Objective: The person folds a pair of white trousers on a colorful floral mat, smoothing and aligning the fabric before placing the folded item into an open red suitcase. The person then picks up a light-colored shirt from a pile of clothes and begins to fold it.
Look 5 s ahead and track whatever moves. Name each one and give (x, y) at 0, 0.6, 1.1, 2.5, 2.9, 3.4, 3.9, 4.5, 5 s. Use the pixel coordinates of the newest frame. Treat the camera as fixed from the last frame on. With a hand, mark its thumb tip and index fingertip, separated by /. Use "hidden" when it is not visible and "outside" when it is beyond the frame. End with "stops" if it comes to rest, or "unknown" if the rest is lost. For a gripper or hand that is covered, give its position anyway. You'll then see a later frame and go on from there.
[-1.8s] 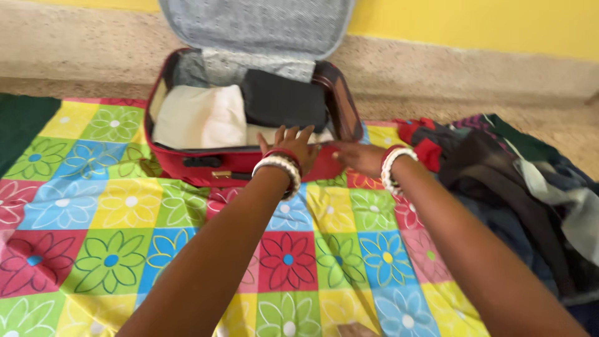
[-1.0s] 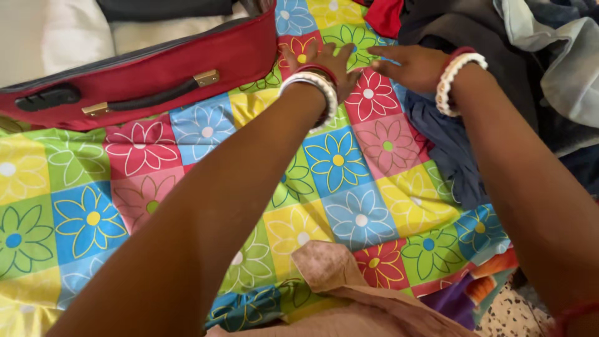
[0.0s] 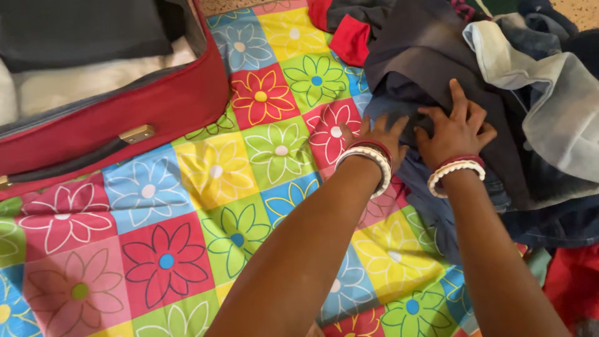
faded light blue jeans: (548, 94) (548, 94) (538, 104) (467, 166) (456, 164) (455, 165) (419, 209) (408, 221) (386, 213)
left hand: (407, 151)/(403, 115) (420, 154)/(417, 118) (427, 150)/(416, 121) (395, 172)/(401, 137) (389, 174)/(399, 137) (388, 179)/(393, 138) (427, 116)/(429, 134) (332, 176)/(319, 155) (216, 211)/(209, 194)
right hand: (417, 137)/(421, 118) (480, 102)/(524, 74) (486, 103)/(500, 90) (438, 110)/(459, 80) (451, 112)/(490, 90) (476, 117)/(473, 104) (435, 169)/(417, 170) (368, 159)/(372, 121) (341, 232)/(337, 218)

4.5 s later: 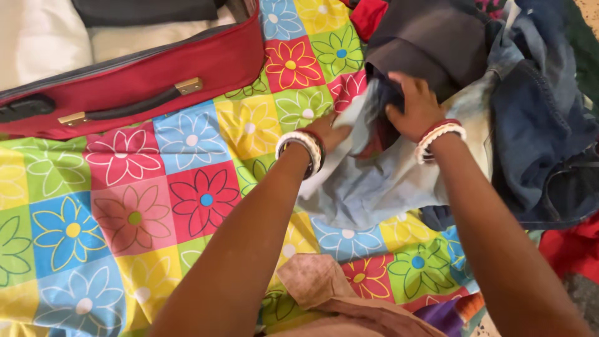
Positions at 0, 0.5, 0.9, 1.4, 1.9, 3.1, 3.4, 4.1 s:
faded light blue jeans: (412, 173) (392, 169) (375, 162) (380, 161) (396, 162) (392, 152) (391, 155) (401, 146)
left hand: (350, 128)/(338, 112) (241, 159)/(234, 145) (229, 179)/(216, 153) (293, 179)/(257, 136) (314, 176)/(311, 145) (266, 172)/(251, 136) (263, 170)/(262, 144) (276, 135)/(265, 117)
right hand: (384, 111)/(390, 77) (354, 180)/(349, 169) (330, 151)/(331, 145) (315, 137)/(312, 129) (321, 162)/(318, 148) (332, 175)/(314, 141) (348, 166)/(333, 141) (349, 149)/(342, 126)

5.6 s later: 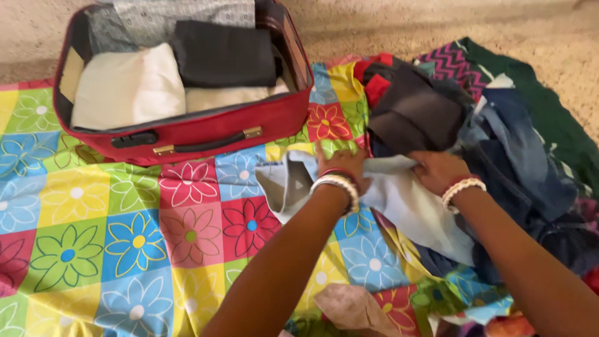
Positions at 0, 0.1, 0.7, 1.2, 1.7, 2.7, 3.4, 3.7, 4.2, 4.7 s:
faded light blue jeans: (398, 197) (401, 202) (401, 201) (416, 215) (410, 226) (372, 211) (435, 156) (434, 170) (416, 168) (417, 169)
dark blue jeans: (519, 183) (519, 183) (519, 183) (523, 199) (524, 193) (524, 193) (519, 219) (503, 231) stops
dark gray garment: (418, 110) (418, 110) (418, 110) (418, 110) (409, 112) (457, 80) stops
left hand: (368, 181)/(362, 156) (390, 188)/(383, 157) (367, 180)/(370, 162) (379, 204)/(391, 195) (394, 221)/(389, 198) (336, 192)/(330, 178) (478, 106)/(484, 90) (441, 133)/(419, 107) (375, 181)/(338, 156) (346, 195)/(338, 179)
right hand: (416, 170)/(410, 158) (409, 174)/(401, 158) (444, 169)/(456, 146) (501, 166)/(493, 154) (379, 186)/(361, 174) (412, 184)/(409, 163) (484, 218)/(543, 191) (467, 220)/(504, 206) (483, 224)/(521, 201) (498, 225)/(521, 206)

